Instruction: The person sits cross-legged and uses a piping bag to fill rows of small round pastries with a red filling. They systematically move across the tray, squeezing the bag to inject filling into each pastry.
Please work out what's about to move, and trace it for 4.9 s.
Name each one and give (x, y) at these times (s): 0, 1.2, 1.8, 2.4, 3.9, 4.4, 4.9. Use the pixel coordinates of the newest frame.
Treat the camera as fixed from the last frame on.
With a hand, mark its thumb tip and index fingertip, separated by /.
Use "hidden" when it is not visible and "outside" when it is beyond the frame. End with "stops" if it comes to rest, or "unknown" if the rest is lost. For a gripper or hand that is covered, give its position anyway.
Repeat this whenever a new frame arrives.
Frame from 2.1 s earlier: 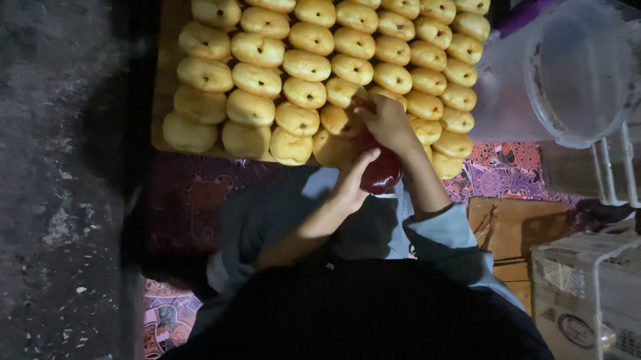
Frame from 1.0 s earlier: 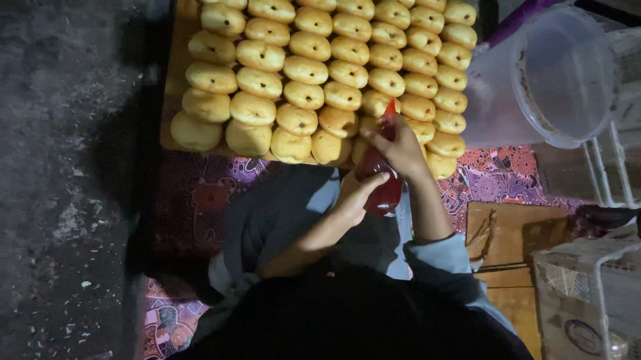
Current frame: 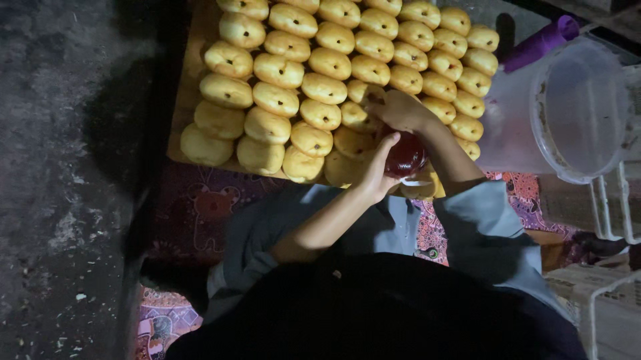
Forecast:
piping bag of red filling: (403, 148) (413, 137) (407, 132) (418, 128) (413, 112) (420, 111) (431, 97)
left hand: (394, 138)/(405, 135) (413, 130)/(410, 124) (399, 118)/(404, 121) (418, 128)/(410, 115) (405, 98)/(409, 106) (419, 109)/(416, 106) (431, 87)/(426, 86)
right hand: (367, 107)/(378, 111) (382, 100)/(383, 90) (369, 82)/(388, 95) (397, 91)/(402, 88) (388, 60)/(386, 59) (396, 81)/(402, 74) (401, 58)/(403, 49)

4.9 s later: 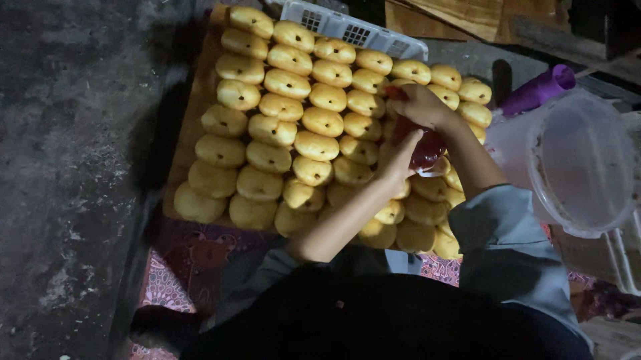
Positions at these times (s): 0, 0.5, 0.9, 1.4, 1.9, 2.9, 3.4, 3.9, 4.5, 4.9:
piping bag of red filling: (421, 141) (416, 137) (413, 138) (426, 131) (431, 117) (425, 116) (429, 136) (358, 277) (296, 324) (301, 333)
wooden tray of round pastries: (340, 131) (340, 131) (340, 131) (340, 131) (340, 131) (340, 131) (340, 131) (340, 131) (340, 131) (346, 156)
left hand: (420, 133)/(416, 131) (408, 125)/(403, 125) (406, 124)/(408, 128) (423, 131)/(412, 121) (432, 109)/(427, 110) (422, 104)/(423, 113) (429, 132)/(435, 135) (365, 292)/(364, 265) (196, 240)/(200, 230) (174, 191)/(179, 184)
right hand: (390, 107)/(392, 99) (377, 99)/(388, 102) (383, 89)/(392, 101) (400, 95)/(402, 99) (402, 79)/(400, 65) (404, 72)/(409, 66) (414, 93)/(413, 97) (347, 245)/(353, 233) (301, 298)/(297, 280) (295, 293)/(288, 278)

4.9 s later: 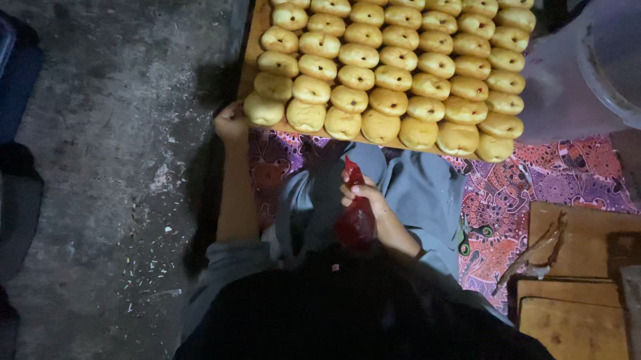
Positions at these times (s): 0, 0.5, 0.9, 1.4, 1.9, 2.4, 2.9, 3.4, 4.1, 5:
piping bag of red filling: (356, 213) (336, 206) (332, 206) (328, 206) (326, 206) (332, 205) (350, 187) (350, 186) (351, 187) (357, 187)
wooden tray of round pastries: (393, 45) (379, 66) stops
left hand: (241, 109)/(244, 103) (318, 193)/(320, 187) (332, 211)/(335, 208) (318, 200)/(330, 202) (316, 200)/(326, 198) (332, 211)/(335, 203) (351, 192)/(355, 184) (347, 189)/(353, 181) (341, 181)/(350, 174) (360, 190)/(361, 179)
right hand: (349, 178)/(342, 168) (328, 180)/(325, 172) (323, 177)/(321, 173) (326, 159)/(321, 169) (333, 160)/(327, 175) (325, 179)/(333, 174) (331, 148)/(337, 143) (330, 146)/(338, 153) (334, 133)/(338, 141) (342, 155)/(353, 143)

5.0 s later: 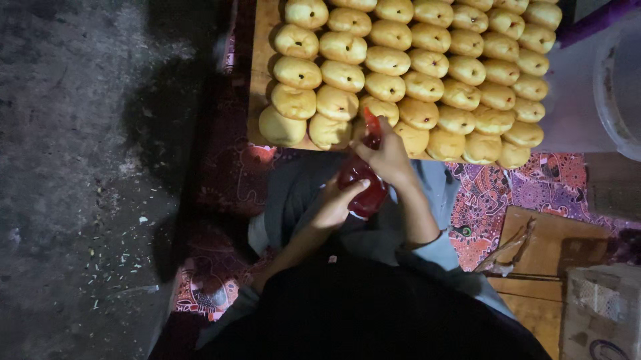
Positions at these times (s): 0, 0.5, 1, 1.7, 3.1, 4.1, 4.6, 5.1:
piping bag of red filling: (363, 180) (368, 154) (371, 144) (371, 147) (376, 108) (392, 91) (393, 89) (396, 85)
left hand: (365, 183)/(365, 169) (368, 156)/(370, 139) (363, 142)/(362, 125) (368, 147)/(366, 129) (373, 107)/(379, 100) (395, 99)/(391, 85) (397, 96)/(389, 80) (394, 85)/(392, 82)
right hand: (352, 144)/(366, 130) (341, 119)/(353, 104) (340, 95)/(351, 98) (347, 90)/(353, 89) (335, 58)/(351, 63) (357, 43)/(373, 31) (359, 62)/(362, 46) (347, 40)/(361, 45)

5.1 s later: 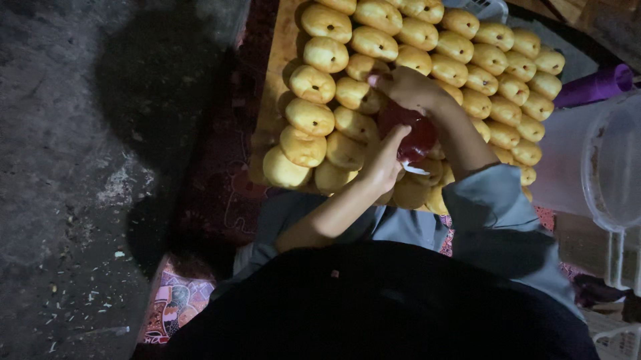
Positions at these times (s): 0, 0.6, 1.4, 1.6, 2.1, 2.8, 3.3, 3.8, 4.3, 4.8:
piping bag of red filling: (409, 128) (403, 127) (427, 106) (423, 106) (420, 106) (429, 103) (435, 91) (427, 87) (418, 81) (447, 71)
left hand: (406, 128)/(404, 124) (400, 129)/(398, 123) (432, 110)/(419, 99) (427, 109)/(413, 94) (413, 103)/(409, 99) (424, 118)/(415, 101) (437, 102)/(433, 93) (425, 89)/(421, 83) (413, 81)/(421, 84) (451, 86)/(433, 73)
right hand: (369, 79)/(379, 85) (377, 77)/(390, 87) (397, 67)/(404, 58) (393, 75)/(398, 71) (381, 56)/(391, 65) (413, 69)/(418, 65) (416, 48)/(420, 31) (397, 34)/(408, 44) (399, 18)/(408, 42) (442, 31)/(445, 26)

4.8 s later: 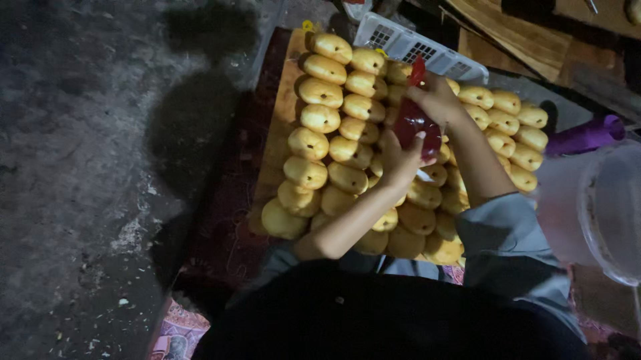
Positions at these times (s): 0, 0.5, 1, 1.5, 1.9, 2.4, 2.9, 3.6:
piping bag of red filling: (417, 122) (421, 122) (422, 124) (416, 120) (414, 122) (411, 125) (423, 141) outside
left hand: (422, 134)/(406, 124) (429, 129)/(413, 118) (419, 124)/(426, 128) (415, 132)/(423, 134) (414, 131)/(424, 130) (411, 134)/(402, 121) (418, 158)/(410, 137) (356, 326)/(361, 317)
right hand: (406, 92)/(409, 87) (399, 95)/(398, 82) (401, 86)/(396, 82) (399, 87)/(406, 85) (396, 82)/(399, 84) (392, 83)/(395, 80) (428, 108)/(422, 96) outside

